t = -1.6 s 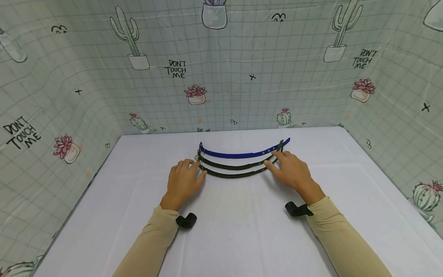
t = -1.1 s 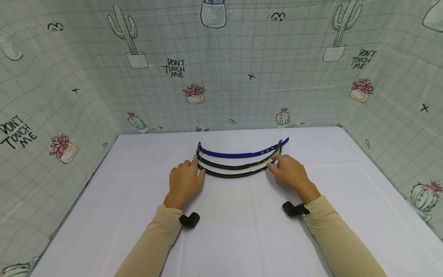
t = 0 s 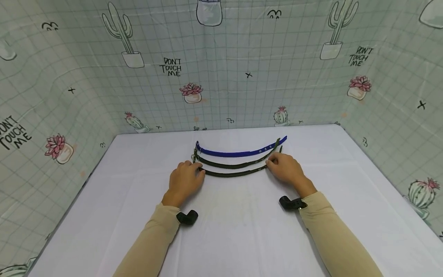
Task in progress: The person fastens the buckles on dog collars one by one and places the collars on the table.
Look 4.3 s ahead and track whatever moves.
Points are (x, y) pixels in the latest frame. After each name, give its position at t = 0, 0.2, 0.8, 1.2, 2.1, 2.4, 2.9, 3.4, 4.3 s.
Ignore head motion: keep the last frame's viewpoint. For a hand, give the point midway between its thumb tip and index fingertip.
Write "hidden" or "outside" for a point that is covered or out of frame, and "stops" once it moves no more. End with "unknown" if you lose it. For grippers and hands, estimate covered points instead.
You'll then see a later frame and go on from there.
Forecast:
dark olive green dog collar: (232, 175) (231, 175) (232, 173) (233, 169) (233, 174) (233, 176) (234, 180) (232, 186) (229, 199)
left hand: (205, 168) (204, 167) (204, 168) (205, 164) (195, 148) (192, 146) (196, 148) (197, 148) (203, 150)
right hand: (268, 161) (268, 161) (271, 160) (274, 159) (273, 153) (273, 151) (280, 144) (270, 146) (251, 152)

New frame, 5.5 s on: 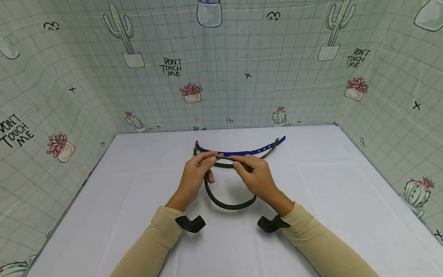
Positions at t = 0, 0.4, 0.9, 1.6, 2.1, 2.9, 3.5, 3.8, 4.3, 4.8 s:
dark olive green dog collar: (231, 207) (232, 207) (231, 202) (232, 205) (230, 200) (229, 204) (228, 203) (227, 205) (224, 204) (222, 200)
left hand: (219, 155) (223, 159) (224, 161) (227, 163) (222, 158) (232, 166) (235, 170) (230, 164) stops
right hand: (234, 160) (235, 160) (231, 162) (227, 165) (229, 168) (234, 162) (234, 160) (240, 152) stops

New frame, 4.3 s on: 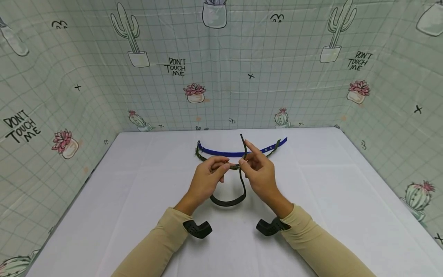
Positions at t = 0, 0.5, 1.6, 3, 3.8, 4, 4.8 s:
dark olive green dog collar: (227, 203) (225, 198) (223, 195) (224, 198) (231, 193) (232, 193) (234, 195)
left hand: (231, 162) (232, 161) (230, 162) (229, 159) (224, 156) (222, 154) (233, 163)
right hand: (244, 151) (244, 151) (246, 162) (236, 165) (235, 164) (236, 164) (238, 160)

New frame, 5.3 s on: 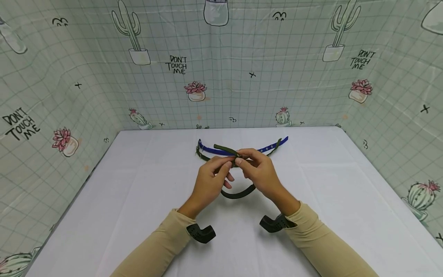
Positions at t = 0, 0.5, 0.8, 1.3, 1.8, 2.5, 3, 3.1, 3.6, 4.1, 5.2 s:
dark olive green dog collar: (235, 196) (235, 196) (234, 196) (233, 195) (232, 195) (233, 190) (232, 192) (231, 193) (229, 195) (227, 193) (224, 200)
left hand: (235, 162) (234, 164) (230, 160) (224, 157) (225, 160) (230, 159) (231, 159) (231, 159) (232, 162) stops

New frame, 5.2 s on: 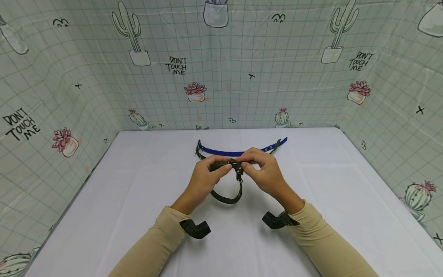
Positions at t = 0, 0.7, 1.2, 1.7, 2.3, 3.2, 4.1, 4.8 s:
dark olive green dog collar: (224, 200) (225, 201) (223, 198) (220, 190) (211, 183) (199, 178) (191, 183) (188, 184)
left hand: (233, 163) (235, 165) (233, 162) (216, 153) (203, 147) (194, 150) (184, 162) (180, 170)
right hand: (241, 162) (240, 166) (235, 166) (231, 162) (230, 174) (221, 162) (212, 172) (209, 175)

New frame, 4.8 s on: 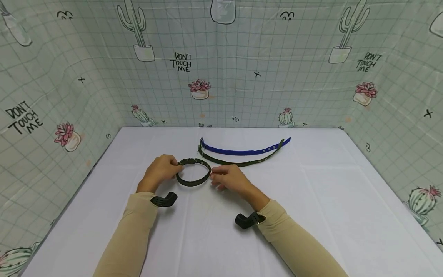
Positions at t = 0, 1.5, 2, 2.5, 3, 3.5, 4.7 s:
left hand: (183, 168) (183, 156) (201, 163) (209, 163) (212, 155) (213, 156) (218, 158)
right hand: (213, 174) (219, 170) (250, 156) (261, 154) (263, 154) (263, 156) (265, 160)

